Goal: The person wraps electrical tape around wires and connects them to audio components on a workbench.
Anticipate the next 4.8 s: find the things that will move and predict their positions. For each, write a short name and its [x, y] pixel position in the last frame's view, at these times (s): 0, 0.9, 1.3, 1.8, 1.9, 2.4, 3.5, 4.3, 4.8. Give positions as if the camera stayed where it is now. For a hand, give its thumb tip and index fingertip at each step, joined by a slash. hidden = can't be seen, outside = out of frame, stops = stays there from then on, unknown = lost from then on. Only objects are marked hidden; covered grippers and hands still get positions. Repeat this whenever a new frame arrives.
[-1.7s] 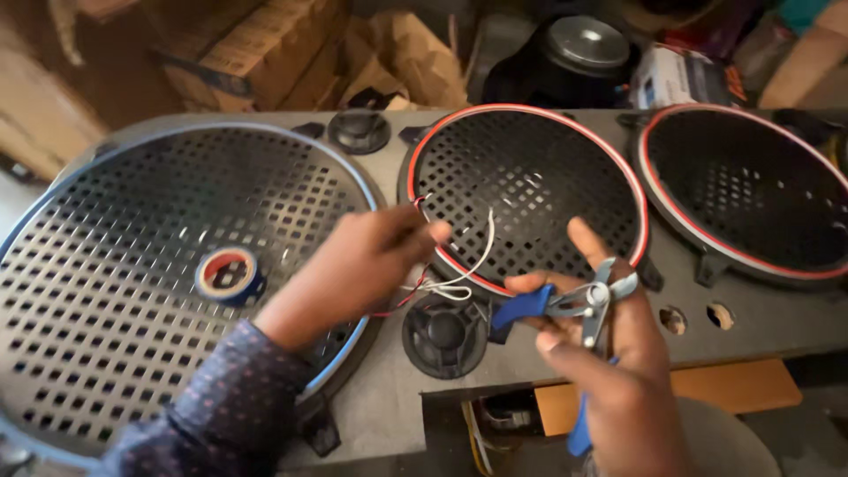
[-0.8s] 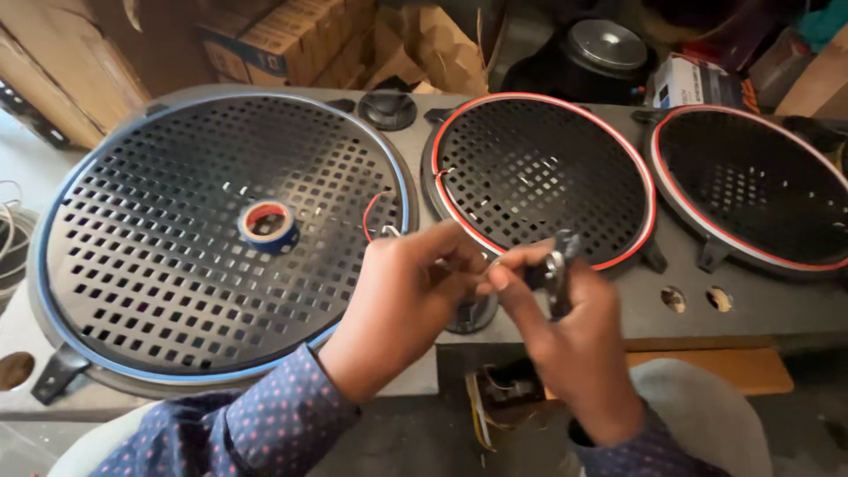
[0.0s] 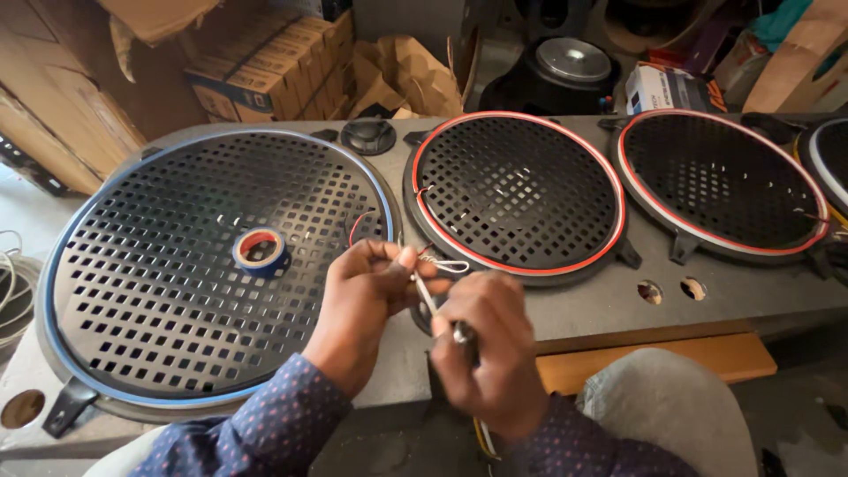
blue-handled wire stripper: [453, 326] [471, 298] [471, 297] [463, 321] [463, 319] [464, 307] [483, 278] [479, 288] [466, 316]
red and white wires: [432, 265] [440, 257] [440, 257] [439, 266] [439, 266] [444, 265] [458, 258] [455, 262] [449, 264]
left hand: [412, 248]/[412, 257] [439, 268]/[448, 268] [440, 273]/[441, 272] [458, 291]/[413, 282] [457, 291]/[407, 286] [473, 279]/[424, 288] [442, 266]/[449, 258] [434, 275]/[447, 262] [434, 288]/[437, 277]
right hand: [441, 321]/[447, 318] [476, 315]/[461, 271] [477, 308]/[460, 278] [460, 326]/[437, 286] [462, 328]/[440, 287] [447, 331]/[435, 286] [476, 317]/[462, 269] [471, 321]/[454, 281] [450, 345]/[445, 335]

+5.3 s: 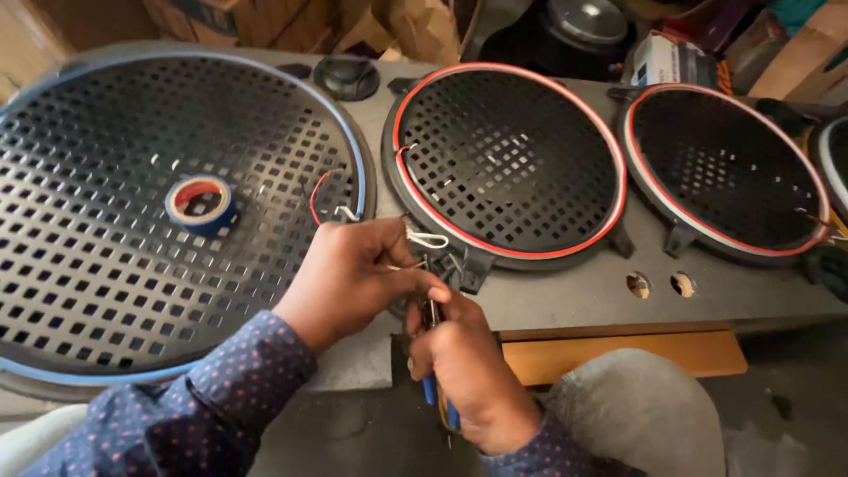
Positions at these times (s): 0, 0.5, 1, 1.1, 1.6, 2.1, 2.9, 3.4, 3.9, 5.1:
blue-handled wire stripper: [432, 326] [511, 190] [472, 206] stops
red and white wires: [421, 242] [395, 237] [355, 237] [326, 241] [337, 237] [337, 249] [337, 236] [358, 248] [359, 247] [365, 247]
left hand: [434, 282]/[396, 281] [347, 206]/[357, 211] [280, 227]/[277, 236] [288, 230]/[289, 237] [314, 222]/[325, 218] [337, 251]/[336, 243] [322, 237]/[309, 213] [345, 247]/[358, 229] [346, 246]/[359, 225] [349, 250]/[359, 235]
right hand: [414, 352]/[413, 327] [498, 215]/[499, 168] [371, 172]/[371, 137] [342, 183]/[333, 145] [340, 225]/[346, 217] [345, 255]/[343, 245] [342, 270]/[342, 250] [352, 273]/[357, 266] [361, 271]/[363, 260] [371, 279]/[375, 264]

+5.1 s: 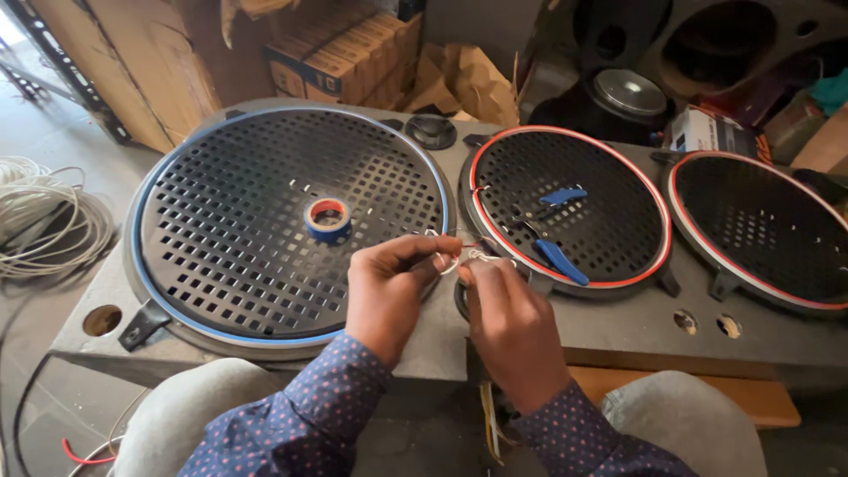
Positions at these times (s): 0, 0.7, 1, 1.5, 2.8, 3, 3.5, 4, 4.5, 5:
red and white wires: [461, 256] [461, 254] [469, 259] [469, 257] [471, 261] [475, 262] [476, 263] [478, 261] [474, 260] [470, 264]
left hand: [446, 259]/[454, 248] [448, 258]/[454, 243] [448, 263]/[457, 248] [445, 263]/[452, 246] [448, 276]/[457, 259] [455, 276]/[463, 257] stops
right hand: [467, 279]/[471, 268] [468, 269]/[473, 259] [477, 274]/[465, 273] [461, 279]/[468, 276] [479, 277]/[465, 285] [478, 292]/[476, 292] [495, 282]/[478, 294] [493, 286]/[489, 278] [483, 290]/[492, 275] [500, 275]/[485, 272]

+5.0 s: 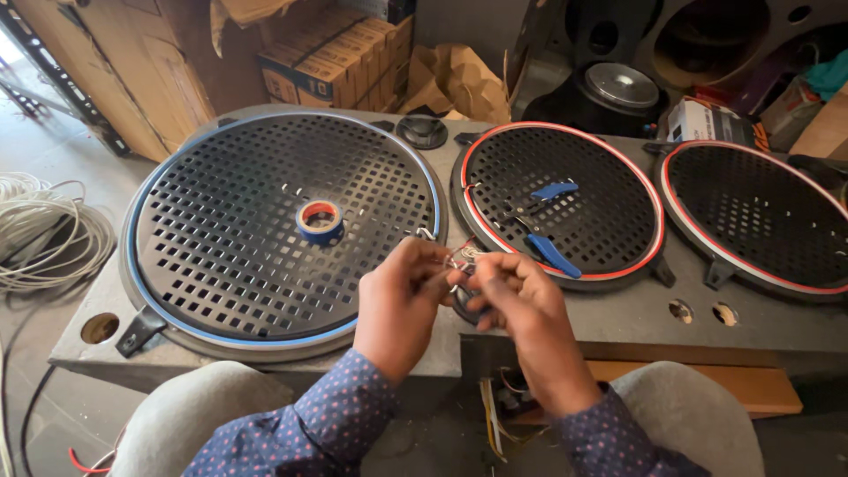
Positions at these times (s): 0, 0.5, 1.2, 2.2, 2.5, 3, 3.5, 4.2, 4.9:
left hand: [450, 276]/[450, 261] [466, 290]/[466, 284] [452, 277]/[445, 274] [448, 297]/[459, 279] [456, 294]/[460, 285] [462, 301]/[469, 293] [465, 295]/[470, 288] [456, 303]/[465, 293] [457, 302]/[466, 296]
right hand: [491, 272]/[477, 270] [486, 280]/[488, 281] [497, 279]/[490, 280] [482, 293]/[479, 283] [479, 289]/[488, 271] [495, 292]/[506, 258] [494, 306]/[493, 287] [488, 305]/[500, 278] [486, 311]/[486, 298]

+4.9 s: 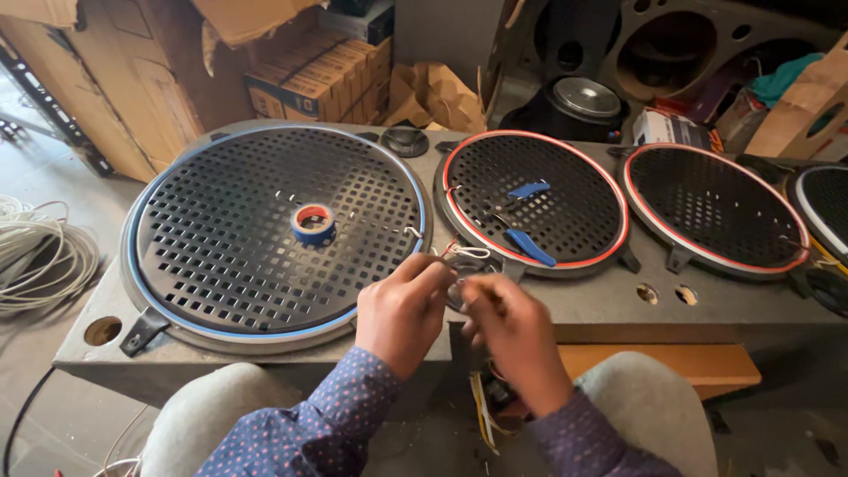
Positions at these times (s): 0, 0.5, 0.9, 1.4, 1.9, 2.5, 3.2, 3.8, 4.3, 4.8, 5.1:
red and white wires: [456, 256] [453, 257] [461, 256] [459, 257] [458, 258] [456, 248] [451, 250] [451, 249] [459, 243] [463, 242] [475, 238]
left hand: [442, 287]/[449, 281] [449, 295]/[457, 291] [455, 294]/[463, 290] [460, 288]/[465, 286] [457, 291]/[461, 281] [456, 286]/[467, 278] [443, 291]/[455, 279] [449, 299]/[459, 281] [472, 285]/[481, 279] [481, 279]/[490, 267] [488, 274]/[498, 266]
right hand: [468, 295]/[468, 286] [473, 304]/[473, 297] [483, 307]/[489, 296] [491, 294]/[492, 291] [486, 297]/[489, 287] [490, 294]/[497, 277] [472, 303]/[487, 289] [473, 310]/[479, 305] [509, 301]/[509, 295] [526, 291]/[499, 303] [515, 288]/[528, 273]

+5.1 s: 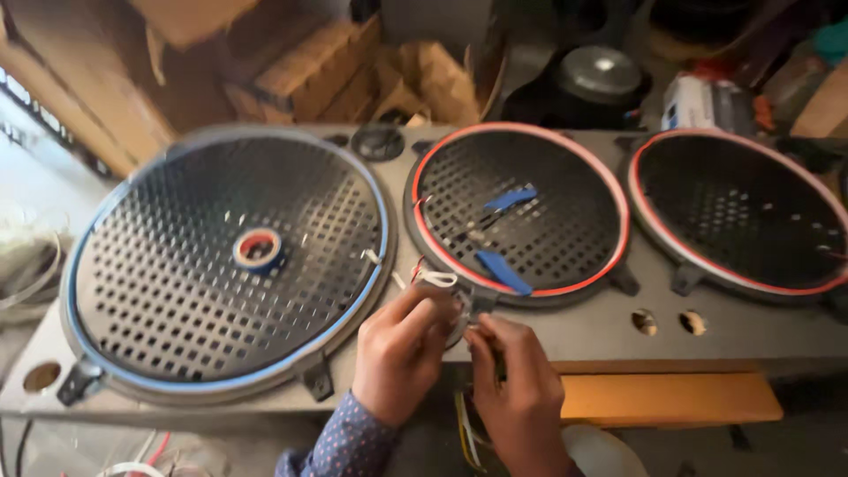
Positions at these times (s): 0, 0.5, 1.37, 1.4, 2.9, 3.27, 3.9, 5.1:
red and white wires: [424, 281] [421, 292] [424, 288] [422, 287] [423, 316] [418, 321] [415, 311] [415, 320]
left hand: [436, 326]/[445, 319] [442, 350]/[440, 333] [413, 302]/[414, 309] [410, 297]/[413, 305] [405, 281]/[413, 274] [413, 284]/[412, 273] [419, 288]/[419, 278] [421, 277]/[420, 270]
right hand: [473, 336]/[486, 321] [489, 362]/[503, 334] [468, 295]/[463, 306] [470, 294]/[463, 304] [461, 344]/[467, 327] [441, 306]/[434, 288] [422, 298]/[429, 295] [425, 301]/[430, 288]

